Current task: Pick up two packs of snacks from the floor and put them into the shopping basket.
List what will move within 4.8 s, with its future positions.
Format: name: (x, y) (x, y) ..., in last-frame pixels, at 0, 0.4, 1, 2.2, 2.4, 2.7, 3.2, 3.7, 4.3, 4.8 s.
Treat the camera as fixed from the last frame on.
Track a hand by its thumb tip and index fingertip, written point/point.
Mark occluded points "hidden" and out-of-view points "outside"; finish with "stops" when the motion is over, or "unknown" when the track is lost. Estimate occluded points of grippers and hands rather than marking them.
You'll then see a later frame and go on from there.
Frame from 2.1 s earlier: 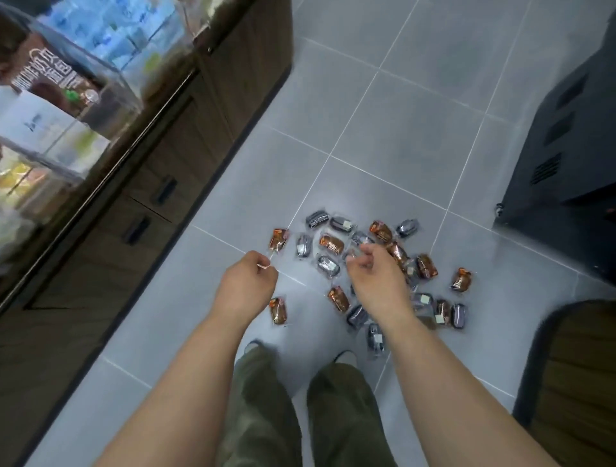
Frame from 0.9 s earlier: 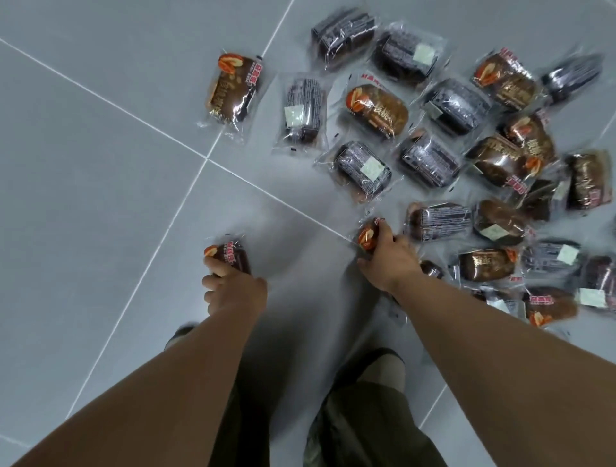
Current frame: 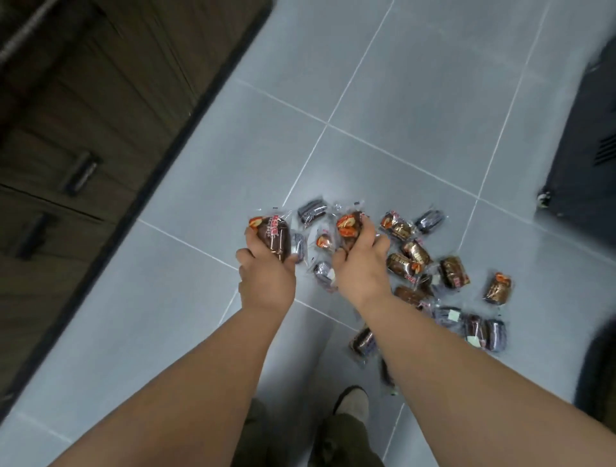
brown snack pack with orange label: (272, 236) (270, 15) hidden hidden hidden hidden hidden hidden hidden hidden
brown snack pack with orange label: (349, 229) outside hidden hidden hidden hidden hidden hidden hidden hidden
left hand: (294, 253)/(247, 225) (373, 44)/outside unknown
right hand: (339, 248)/(366, 214) (565, 13)/outside unknown

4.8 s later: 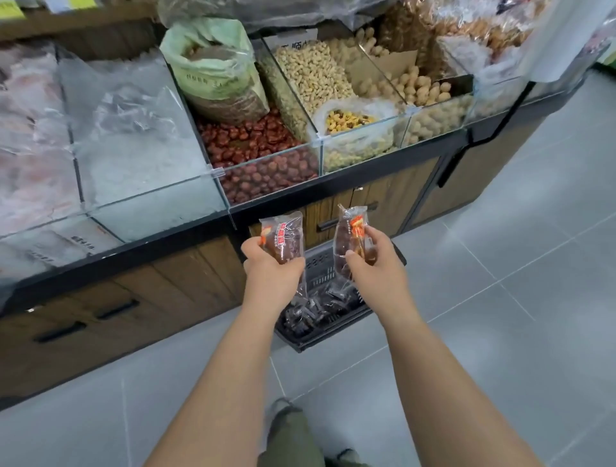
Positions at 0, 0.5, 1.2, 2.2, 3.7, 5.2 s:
brown snack pack with orange label: (283, 243) (266, 208) (280, 263) (295, 307) hidden hidden
brown snack pack with orange label: (353, 240) (312, 206) (312, 256) (316, 300) hidden hidden
left hand: (299, 256)/(266, 236) (282, 217)/(251, 208) (290, 268)/(270, 265) (302, 313)/(302, 318) (205, 186)/(222, 196) unknown
right hand: (349, 250)/(364, 223) (304, 215)/(318, 195) (308, 264)/(316, 249) (322, 311)/(319, 312) (258, 172)/(254, 172) unknown

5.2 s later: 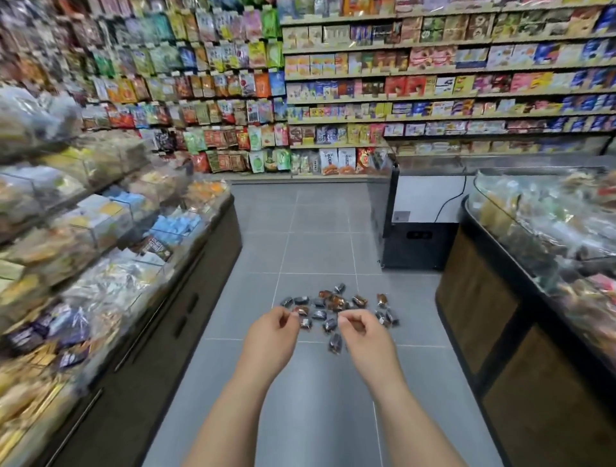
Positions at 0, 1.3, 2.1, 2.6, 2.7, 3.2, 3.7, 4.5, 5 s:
dark snack pack in clear wrapper: (305, 324) (305, 324) (305, 324) (305, 324) (305, 324) (308, 324) (308, 318) (315, 208) (332, 167)
dark snack pack in clear wrapper: (330, 325) (330, 325) (330, 325) (330, 325) (330, 325) (328, 323) (327, 314) (334, 208) (348, 170)
left hand: (292, 310)/(293, 325) (277, 240)/(278, 246) (298, 229)/(300, 232) (302, 276)/(302, 277) (303, 286)/(303, 286) (301, 320)/(309, 314) (306, 316)/(307, 311) (317, 207)/(313, 206) (332, 164)/(330, 163)
right hand: (339, 319)/(335, 317) (302, 241)/(301, 241) (321, 228)/(320, 230) (319, 274)/(324, 276) (320, 283)/(324, 285) (323, 316)/(329, 315) (324, 308)/(325, 308) (331, 206)/(338, 199) (341, 169)/(354, 162)

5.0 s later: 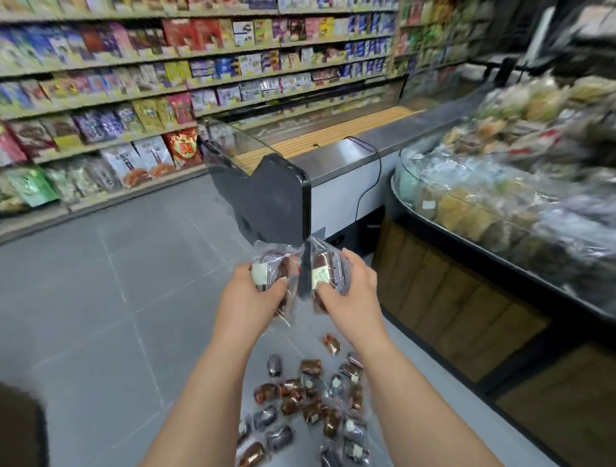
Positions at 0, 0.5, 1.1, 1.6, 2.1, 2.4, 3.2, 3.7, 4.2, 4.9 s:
dark snack pack in clear wrapper: (273, 273) (427, 285) outside hidden hidden hidden hidden hidden hidden outside
dark snack pack in clear wrapper: (327, 272) (515, 315) hidden hidden hidden hidden hidden hidden hidden hidden
left hand: (282, 275)/(262, 263) (445, 289)/(415, 269) outside unknown
right hand: (322, 284)/(337, 248) (499, 320)/(549, 288) unknown

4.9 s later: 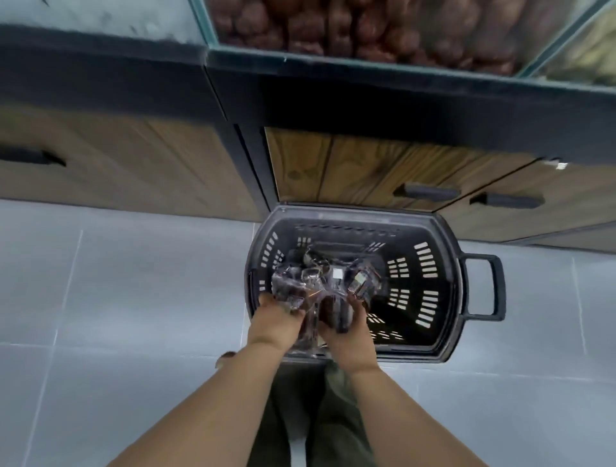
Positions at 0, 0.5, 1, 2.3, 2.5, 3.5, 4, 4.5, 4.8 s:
dark snack pack in clear wrapper: (336, 306) (322, 299) (317, 296) hidden hidden hidden hidden hidden hidden
left hand: (300, 306)/(277, 303) (295, 301)/(282, 295) (287, 256)/(299, 259) unknown
right hand: (312, 325)/(339, 298) (312, 310)/(333, 290) (333, 268)/(331, 258) unknown

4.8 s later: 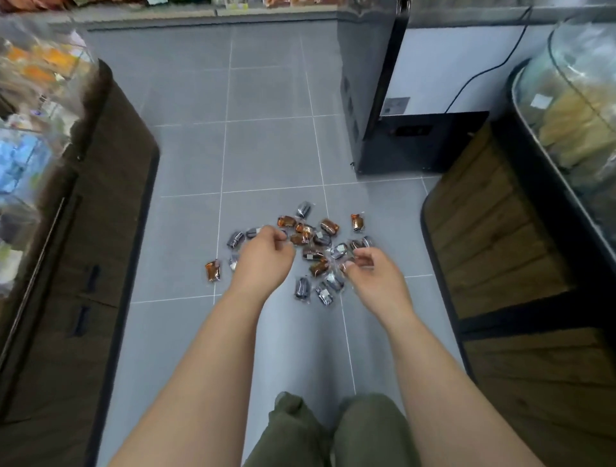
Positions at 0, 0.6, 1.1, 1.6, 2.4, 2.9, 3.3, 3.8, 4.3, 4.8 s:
dark snack pack in clear wrapper: (302, 288) (302, 288) (302, 288) (302, 288) (300, 285) (307, 256) (325, 163) (393, 51) outside (546, 42)
dark snack pack in clear wrapper: (324, 296) (324, 296) (324, 296) (324, 296) (323, 294) (331, 255) (361, 175) (467, 52) outside outside
left hand: (287, 241)/(285, 236) (321, 192)/(314, 189) (311, 235)/(306, 233) (307, 276)/(304, 266) (307, 292)/(305, 286) (313, 263)/(301, 246) (335, 171)/(317, 148) (404, 65)/(384, 25) outside (552, 56)/outside
right hand: (347, 264)/(349, 253) (366, 197)/(366, 190) (337, 233)/(342, 225) (323, 271)/(330, 258) (323, 301)/(327, 286) (330, 262)/(339, 249) (355, 185)/(371, 168) (465, 68)/(492, 36) outside outside

